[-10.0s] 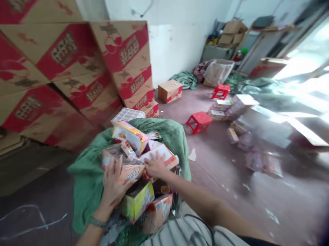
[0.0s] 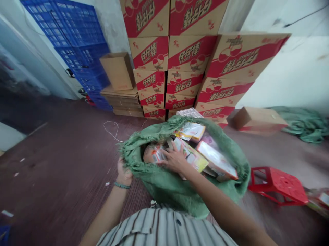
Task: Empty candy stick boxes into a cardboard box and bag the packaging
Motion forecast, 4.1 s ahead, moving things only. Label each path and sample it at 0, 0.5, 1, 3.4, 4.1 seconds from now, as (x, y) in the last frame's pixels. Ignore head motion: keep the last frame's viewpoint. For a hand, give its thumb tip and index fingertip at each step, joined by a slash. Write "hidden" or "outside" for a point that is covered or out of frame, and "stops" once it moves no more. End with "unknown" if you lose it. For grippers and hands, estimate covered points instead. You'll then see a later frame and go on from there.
white candy box with orange edges: (217, 161) (217, 161) (217, 153) (199, 170) (199, 160)
lime green and white candy box: (190, 156) (189, 158) (193, 162) (185, 169) (185, 169)
right hand: (161, 161)/(162, 153) (174, 167)/(173, 160) (197, 151)/(199, 146) (187, 165)/(187, 161) unknown

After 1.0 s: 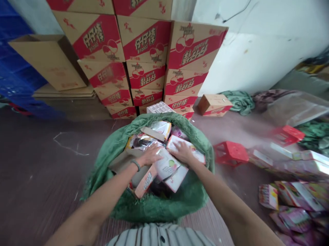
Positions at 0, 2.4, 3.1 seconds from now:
white candy box with orange edges: (186, 150) (175, 164) (174, 155)
left hand: (160, 158)/(161, 147) (161, 165)/(158, 157) (156, 156)/(154, 146)
right hand: (169, 151)/(171, 144) (165, 163)/(164, 158) unknown

